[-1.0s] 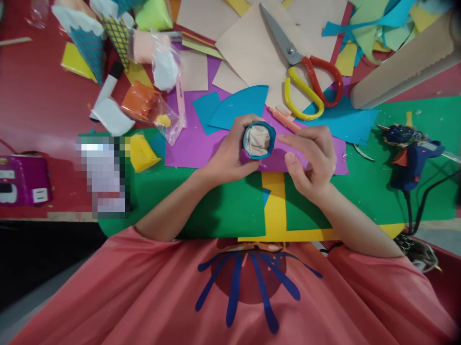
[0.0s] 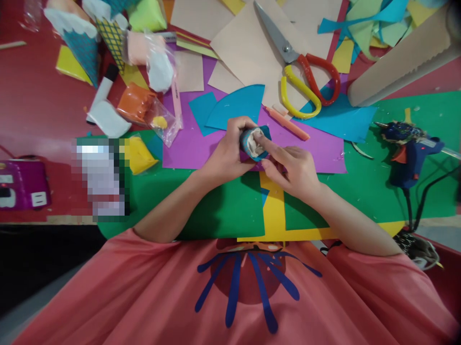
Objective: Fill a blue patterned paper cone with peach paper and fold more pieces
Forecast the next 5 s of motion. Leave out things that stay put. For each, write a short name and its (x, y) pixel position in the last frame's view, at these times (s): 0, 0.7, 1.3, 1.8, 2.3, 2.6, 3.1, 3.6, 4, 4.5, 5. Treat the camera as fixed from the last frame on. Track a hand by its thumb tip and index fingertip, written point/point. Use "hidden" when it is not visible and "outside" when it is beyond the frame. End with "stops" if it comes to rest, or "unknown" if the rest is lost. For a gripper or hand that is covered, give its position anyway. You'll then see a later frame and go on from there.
blue patterned paper cone: (255, 143) (251, 137) (255, 139) (254, 138) (251, 137) (264, 149) (255, 156) (258, 150) (272, 153) (278, 154) (285, 149)
crumpled peach paper: (254, 142) (250, 136) (254, 138) (253, 137) (252, 138) (265, 149) (256, 157) (260, 151) (274, 153) (281, 154) (288, 150)
left hand: (265, 164)/(255, 127) (264, 157)/(256, 117) (263, 158)/(256, 122) (260, 158)/(258, 124) (262, 167)/(256, 118) (272, 178)/(279, 135) (272, 189)/(274, 155) (268, 182)/(270, 121) (271, 182)/(277, 132) (271, 182)/(281, 132) (261, 187)/(285, 157)
right hand: (265, 159)/(251, 138) (273, 158)/(258, 145) (265, 161)/(250, 149) (258, 166)/(247, 148) (278, 154)/(276, 154) (255, 171)/(253, 142) (254, 177)/(250, 160) (253, 169)/(253, 150) (254, 169)/(263, 155) (260, 163)/(270, 159) (259, 162)/(268, 153)

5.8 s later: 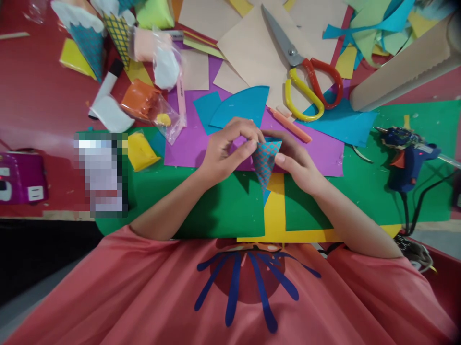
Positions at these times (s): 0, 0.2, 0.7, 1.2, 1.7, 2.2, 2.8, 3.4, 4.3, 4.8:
blue patterned paper cone: (266, 160) (265, 162) (263, 165) (264, 143) (260, 134) (218, 98) (202, 70) stops
orange marker pen: (290, 126) (290, 126) (290, 126) (290, 126) (290, 126) (291, 123) (286, 132) (281, 131) (261, 143) (265, 142)
left hand: (258, 143)/(262, 149) (254, 140)/(254, 142) (261, 140)/(253, 147) (275, 161)/(270, 126) (266, 152)/(265, 121) (224, 114)/(219, 78) (260, 73)/(268, 77) (286, 150)/(283, 139) (268, 147)/(270, 139) (267, 150)/(268, 142)
right hand: (273, 155)/(255, 137) (275, 146)/(265, 139) (275, 150)/(271, 148) (278, 145)/(279, 147) (286, 134)/(284, 132) (291, 128)/(287, 117) (286, 135)/(282, 125) (279, 137)/(280, 141) (283, 150)/(277, 150) (286, 137)/(282, 141)

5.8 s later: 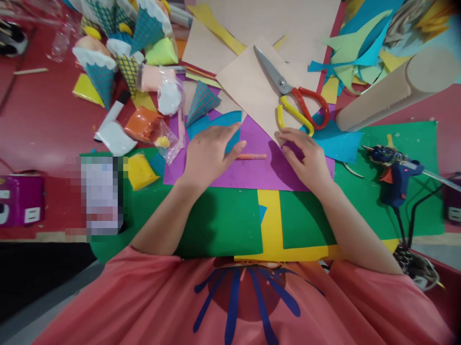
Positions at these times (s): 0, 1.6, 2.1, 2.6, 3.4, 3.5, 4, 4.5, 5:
rectangular peach paper sheet: (251, 86) (259, 149) (260, 157) (258, 163) (260, 172) (260, 174) (261, 176) (259, 169) (261, 170)
blue fan-shaped paper: (226, 125) (204, 130) stops
right hand: (283, 149)/(275, 140) (299, 196)/(290, 196) (316, 200)/(316, 205) (321, 192)/(326, 196) (302, 197)/(297, 203) (296, 202)/(291, 203) (287, 205)/(278, 194) (299, 192)/(288, 189) (276, 195)/(264, 180)

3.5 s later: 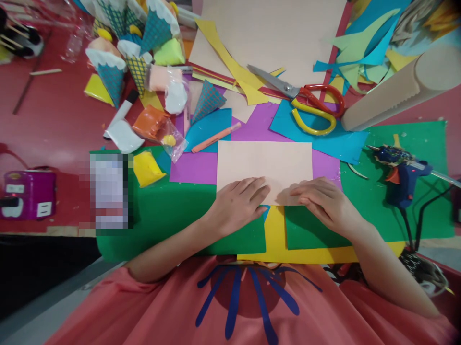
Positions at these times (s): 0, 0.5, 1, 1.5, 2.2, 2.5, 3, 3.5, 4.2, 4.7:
left hand: (266, 204)/(268, 187) (248, 201)/(259, 189) (232, 175)/(226, 182) (230, 165)/(234, 160) (260, 208)/(262, 181) (262, 205)/(261, 179) (264, 202)/(261, 175) stops
right hand: (300, 201)/(295, 202) (291, 204)/(282, 193) (303, 191)/(292, 187) (280, 194)/(268, 179) (281, 199)/(268, 184) (280, 199)/(269, 184) (279, 193)/(268, 179) (277, 197)/(266, 183) (274, 203)/(262, 189) (275, 201)/(263, 187)

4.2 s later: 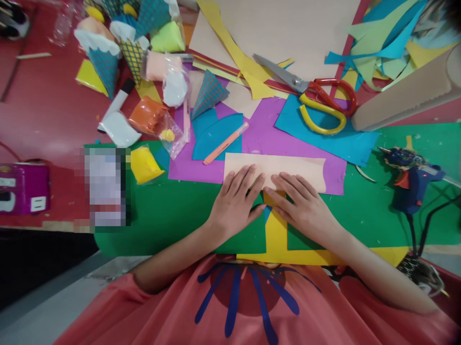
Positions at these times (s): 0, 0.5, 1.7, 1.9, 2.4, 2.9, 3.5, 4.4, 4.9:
left hand: (264, 203)/(264, 174) (264, 202)/(265, 173) (265, 202)/(265, 172) (265, 202)/(266, 171) (267, 201)/(267, 170) (267, 200)/(267, 169) stops
right hand: (276, 204)/(265, 189) (278, 202)/(265, 188) (281, 155)/(278, 155) (280, 153)/(278, 155) (275, 150)/(277, 152) (276, 151)/(276, 151) (279, 151)/(275, 149) (277, 170)/(272, 158) (276, 198)/(267, 177)

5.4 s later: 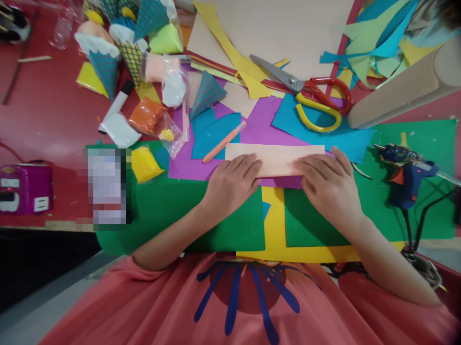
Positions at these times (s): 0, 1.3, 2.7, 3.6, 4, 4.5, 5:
rectangular peach paper sheet: (276, 161) (272, 161) (266, 161) stops
left hand: (256, 176)/(261, 162) (240, 197)/(244, 179) (230, 162)/(225, 167) unknown
right hand: (305, 174)/(290, 159) (293, 193)/(282, 185) (297, 171)/(291, 163) (272, 188)/(261, 171) (270, 189)/(260, 171) stops

